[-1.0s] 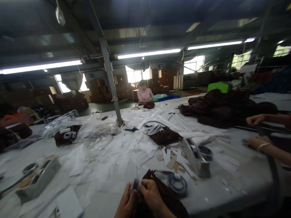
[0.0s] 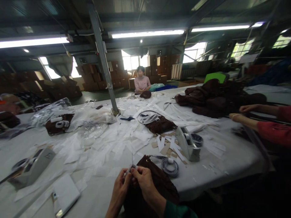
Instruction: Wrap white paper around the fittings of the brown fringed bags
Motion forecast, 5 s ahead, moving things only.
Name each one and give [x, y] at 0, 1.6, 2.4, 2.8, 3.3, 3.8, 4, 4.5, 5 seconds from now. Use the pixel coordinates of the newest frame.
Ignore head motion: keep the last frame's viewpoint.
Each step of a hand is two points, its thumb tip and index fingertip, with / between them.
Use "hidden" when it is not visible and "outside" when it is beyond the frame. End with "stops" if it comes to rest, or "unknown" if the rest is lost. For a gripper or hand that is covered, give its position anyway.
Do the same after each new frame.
coiled strap in grey wrapping: [132, 171] [128, 170] [120, 172] [122, 172] [126, 176] [127, 177] [129, 176] [126, 176] [125, 180]
white and tan cardboard strip: hidden hidden [150, 161] [130, 177] [128, 172] [125, 172] [126, 171] [124, 171] [124, 174]
left hand: [131, 173]/[132, 173] [128, 171]/[128, 172] [119, 169]/[123, 174] [119, 171]/[121, 174] [123, 174]/[123, 176] [124, 174]/[123, 177] [124, 175]/[124, 176] [123, 177]/[129, 172] [121, 178]/[125, 170]

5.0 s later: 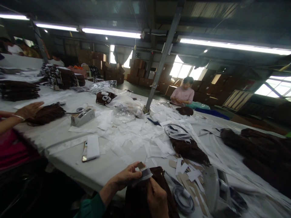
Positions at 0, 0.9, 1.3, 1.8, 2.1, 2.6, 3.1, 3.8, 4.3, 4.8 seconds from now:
coiled strap in grey wrapping: [143, 176] [141, 175] [143, 177] [141, 173] [142, 173] [142, 178] [144, 175] [143, 176] [135, 158] [142, 170]
white and tan cardboard strip: [144, 171] [142, 174] [144, 176] [142, 170] [141, 168] [144, 175] [142, 169] [142, 174] [137, 155] [142, 169]
left hand: [143, 173]/[145, 168] [144, 171]/[141, 175] [147, 181]/[143, 183] [144, 177]/[141, 182] [143, 175]/[140, 179] [143, 168]/[142, 175] [143, 177]/[144, 178] [144, 179]/[144, 180] [141, 158]/[142, 161] [145, 175]/[146, 177]
right hand: [148, 180]/[143, 176] [144, 192]/[144, 180] [149, 176]/[145, 175] [145, 179]/[142, 171] [146, 176]/[141, 168] [146, 179]/[142, 173] [146, 179]/[143, 174] [149, 174]/[143, 174] [149, 181]/[147, 185] [145, 169]/[142, 172]

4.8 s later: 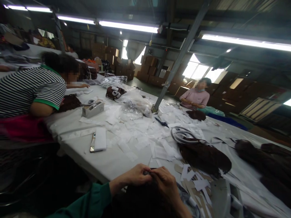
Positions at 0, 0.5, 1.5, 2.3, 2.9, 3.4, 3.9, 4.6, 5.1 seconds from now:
coiled strap in grey wrapping: [149, 172] [148, 174] [154, 180] [153, 180] [153, 181] [158, 185] [157, 182] stops
white and tan cardboard strip: [149, 171] [150, 170] [153, 179] [153, 180] [152, 180] [160, 185] [159, 181] [157, 180] [158, 179]
right hand: [153, 172]/[149, 173] [156, 175]/[151, 169] outside outside outside [163, 192]/[158, 194] [158, 183]/[158, 198] [159, 186]/[160, 185] [158, 184]/[163, 179]

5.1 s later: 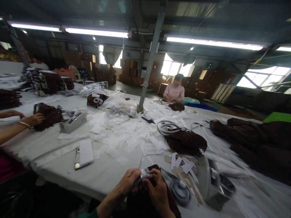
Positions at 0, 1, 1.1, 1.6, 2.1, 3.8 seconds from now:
coiled strap in grey wrapping: [144, 176] [144, 194] [141, 190] [140, 185] [139, 183] [113, 159]
brown fringed bag: [149, 195] [149, 195] [149, 195] [149, 195] [149, 195] [136, 195]
white and tan cardboard strip: [144, 173] [143, 188] [143, 190] [142, 187] [141, 185] [112, 159]
left hand: [141, 168]/[143, 178] [147, 187]/[147, 171] [143, 173]/[144, 166] [139, 161]/[141, 161] [137, 160]/[140, 158] [116, 159]/[108, 154]
right hand: [145, 177]/[149, 172] [138, 195]/[134, 188] [138, 191]/[134, 183] [137, 187]/[141, 190] [142, 170]/[137, 188] [152, 190]/[154, 178]

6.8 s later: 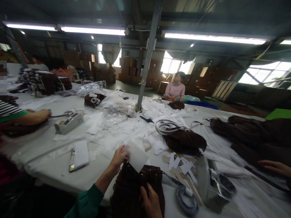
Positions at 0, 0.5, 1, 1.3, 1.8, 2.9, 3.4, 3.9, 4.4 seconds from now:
white paper sheet: [136, 156] outside [135, 199] [131, 198] [137, 191] [136, 183] [135, 184] [136, 187] [132, 189]
left hand: [129, 153]/[130, 147] outside [123, 203]/[130, 190] [121, 203]/[128, 187] [139, 180]/[142, 183] [141, 181]/[139, 183] [141, 178]/[139, 178] [139, 178]/[137, 179] [135, 180]/[136, 178]

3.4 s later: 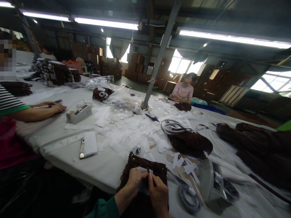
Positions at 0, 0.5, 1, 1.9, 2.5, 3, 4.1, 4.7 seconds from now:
brown fringed bag: [144, 183] [144, 184] [145, 183] [144, 184] [144, 185] [145, 188] stops
white paper sheet: [144, 177] [145, 180] [141, 181] [140, 177] [142, 185] stops
left hand: [149, 172]/[147, 172] [148, 173]/[146, 173] [145, 174]/[145, 172] [141, 176]/[143, 171] [138, 194]/[144, 182] [143, 179]/[141, 184] [145, 183]/[143, 191] [145, 184]/[143, 191]
right hand: [149, 175]/[147, 175] [149, 178]/[147, 178] [142, 169]/[142, 176] [143, 171]/[143, 180] [148, 174]/[146, 182] [145, 174]/[145, 184] [208, 192]/[199, 194] [228, 192]/[226, 196]

